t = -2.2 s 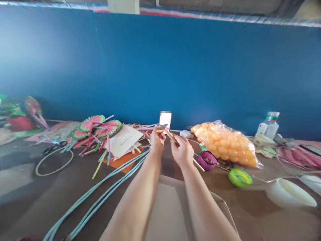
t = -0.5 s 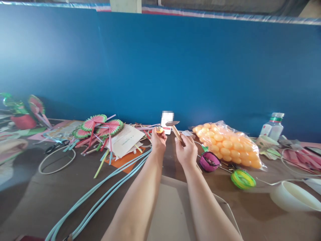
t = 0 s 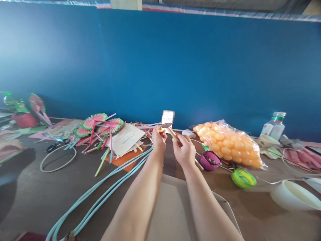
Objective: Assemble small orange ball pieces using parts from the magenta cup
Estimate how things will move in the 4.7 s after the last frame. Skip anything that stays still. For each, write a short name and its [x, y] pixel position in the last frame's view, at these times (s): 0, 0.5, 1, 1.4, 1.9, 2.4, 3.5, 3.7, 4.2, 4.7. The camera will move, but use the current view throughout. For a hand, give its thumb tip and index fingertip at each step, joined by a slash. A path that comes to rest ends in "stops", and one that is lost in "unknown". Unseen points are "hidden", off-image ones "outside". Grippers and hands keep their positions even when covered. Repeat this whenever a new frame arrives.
small wooden-handled hammer: [178, 141] [177, 142] [186, 143] [180, 151] [185, 163] [185, 163] [185, 163] [185, 163] [185, 163] hidden
left hand: [158, 124]/[160, 126] [158, 123]/[160, 128] [154, 124]/[160, 127] [155, 125]/[160, 129] [157, 127]/[162, 130] [160, 128]/[164, 132] stops
right hand: [175, 139]/[174, 133] [175, 140]/[173, 134] [183, 143]/[182, 138] [179, 150]/[180, 150] [179, 130]/[178, 127] [212, 157]/[214, 157] [211, 158]/[208, 158] [213, 157]/[211, 159] [202, 138]/[202, 138] [173, 133]/[175, 134]

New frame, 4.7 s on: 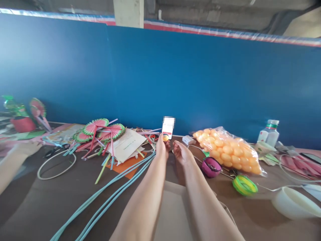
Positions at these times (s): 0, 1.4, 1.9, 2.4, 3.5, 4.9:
small orange ball piece: [166, 138] [172, 139] stops
left hand: [162, 132]/[166, 136] [171, 132]/[173, 137] stops

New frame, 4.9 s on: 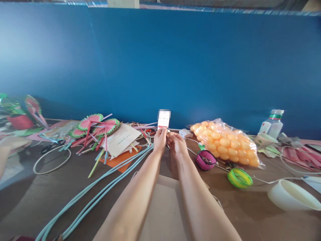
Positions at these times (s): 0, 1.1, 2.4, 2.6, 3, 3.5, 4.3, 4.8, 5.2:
small orange ball piece: [167, 133] [166, 133] [155, 132] stops
left hand: [166, 128]/[168, 130] [165, 125]/[167, 131] [152, 126]/[155, 130] stops
right hand: [169, 132]/[171, 134] [171, 130]/[171, 133] [174, 143]/[174, 140] [174, 137]/[172, 131] [171, 139]/[169, 133] stops

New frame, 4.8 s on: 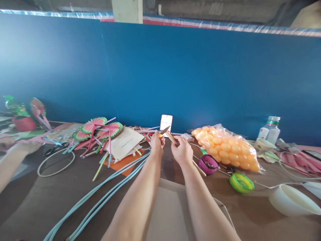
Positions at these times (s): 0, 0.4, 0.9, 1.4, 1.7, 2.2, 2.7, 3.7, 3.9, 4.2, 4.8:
small wooden-handled hammer: [178, 144] [178, 144] [179, 143] [178, 145] [177, 144] [177, 145] [178, 144] [179, 146] [177, 150] [175, 153] [176, 154]
right hand: [174, 143]/[173, 138] [174, 143]/[173, 137] [176, 142]/[175, 137] [174, 143]/[173, 138] [174, 143]/[173, 138] [175, 144]/[173, 138] [176, 143]/[175, 138] [176, 145]/[174, 140] [175, 149]/[174, 145] [175, 152]/[174, 150] [176, 155]/[175, 154]

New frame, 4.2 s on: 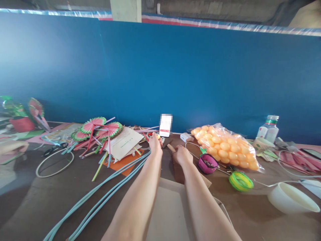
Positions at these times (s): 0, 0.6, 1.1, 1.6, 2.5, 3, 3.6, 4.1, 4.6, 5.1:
small wooden-handled hammer: [175, 152] [175, 154] [176, 154] [181, 143] [179, 144] stops
right hand: [174, 151]/[174, 150] [176, 154]/[174, 153] [176, 154]/[174, 153] [179, 142]/[178, 137] [177, 142]/[175, 137] stops

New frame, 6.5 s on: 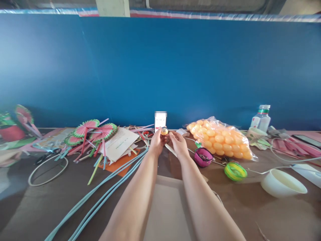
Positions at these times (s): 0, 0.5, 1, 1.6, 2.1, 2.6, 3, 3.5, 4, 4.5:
small orange ball piece: [165, 132] [170, 133] [170, 132] [171, 131] [171, 131] [169, 132] [162, 138] [162, 146] [164, 146] [165, 146]
left hand: [161, 126]/[166, 129] [167, 128]/[170, 128] [169, 129]/[169, 127] [175, 134]/[170, 127] [174, 133]/[169, 126] [172, 132]/[168, 128] [166, 138]/[161, 134] [165, 146]/[160, 141] [163, 147]/[164, 142] [166, 150]/[166, 142]
right hand: [170, 133]/[169, 132] [171, 132]/[169, 129] [175, 129]/[172, 128] [175, 129]/[173, 130] [177, 129]/[173, 130] [172, 132]/[171, 132] [166, 137]/[165, 137] [168, 144]/[166, 145] [172, 145]/[167, 143] [172, 146]/[169, 143]

